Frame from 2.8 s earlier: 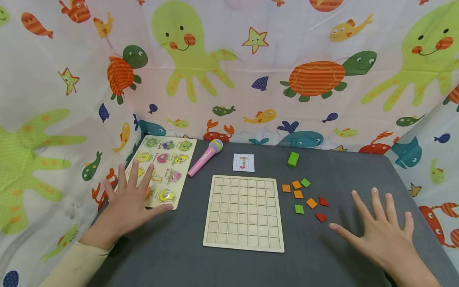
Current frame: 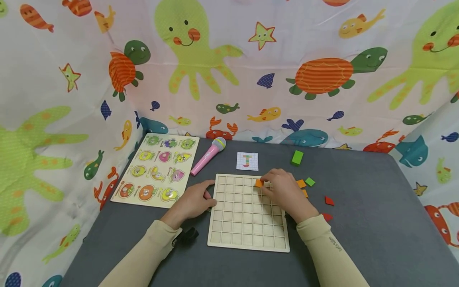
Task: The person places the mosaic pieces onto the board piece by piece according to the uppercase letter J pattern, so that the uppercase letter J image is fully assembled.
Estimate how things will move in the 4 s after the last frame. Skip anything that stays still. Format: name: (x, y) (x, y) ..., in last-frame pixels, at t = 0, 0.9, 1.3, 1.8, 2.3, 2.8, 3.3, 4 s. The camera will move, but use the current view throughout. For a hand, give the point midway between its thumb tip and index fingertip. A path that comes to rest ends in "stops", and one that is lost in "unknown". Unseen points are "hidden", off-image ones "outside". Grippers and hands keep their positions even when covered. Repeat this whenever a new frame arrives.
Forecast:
orange square tile: (259, 183) (239, 188) stops
right hand: (262, 185) (241, 188) (241, 188) (241, 188) (242, 188) (275, 188) (304, 192) (306, 193)

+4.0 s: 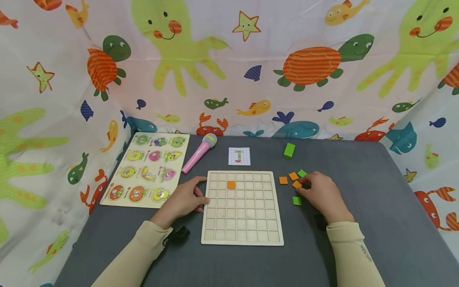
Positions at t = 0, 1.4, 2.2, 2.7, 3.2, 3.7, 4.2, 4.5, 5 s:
orange square tile: (297, 185) (249, 182) stops
right hand: (298, 186) (252, 183) (252, 184) (252, 184) (253, 185) (254, 183) (291, 178) (303, 175) (303, 176)

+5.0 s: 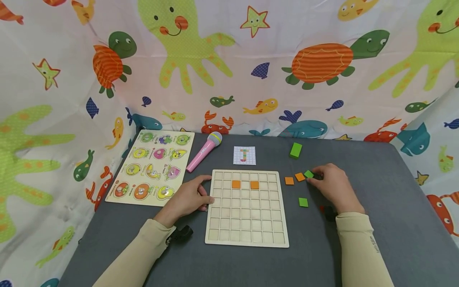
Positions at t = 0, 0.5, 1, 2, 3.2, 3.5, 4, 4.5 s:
green square tile: (308, 175) (308, 176) (305, 175) (247, 183) stops
right hand: (310, 176) (310, 177) (307, 177) (251, 183) stops

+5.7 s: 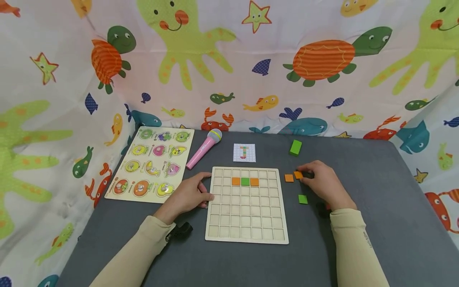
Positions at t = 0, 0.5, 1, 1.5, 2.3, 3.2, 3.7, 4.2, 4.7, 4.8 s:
orange square tile: (298, 175) (298, 175) (296, 174) (281, 175) (247, 187) (244, 189) stops
right hand: (300, 174) (298, 175) (297, 174) (281, 176) (249, 188) stops

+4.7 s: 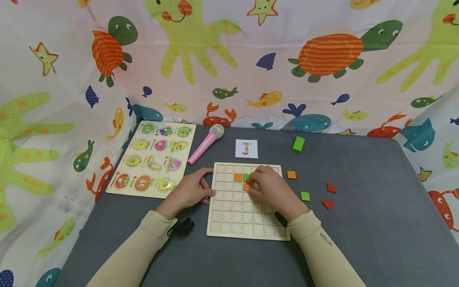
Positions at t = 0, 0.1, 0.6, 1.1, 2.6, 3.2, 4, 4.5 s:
green square tile: (306, 196) (306, 196) (305, 196) (305, 196) (257, 191) (248, 196) stops
right hand: (250, 188) (252, 187) (281, 190) (305, 194) (262, 192) (252, 197) stops

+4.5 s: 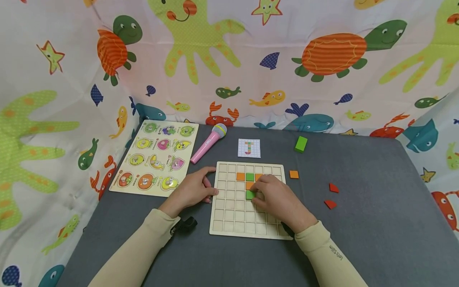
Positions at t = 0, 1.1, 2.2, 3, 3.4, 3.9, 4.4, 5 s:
orange square tile: (294, 174) (294, 174) (295, 174) (288, 176) (270, 185) (254, 200) (251, 205) (250, 204)
right hand: (254, 196) (260, 191) (294, 174) (289, 176) (271, 186) (255, 201) (253, 205) (252, 205)

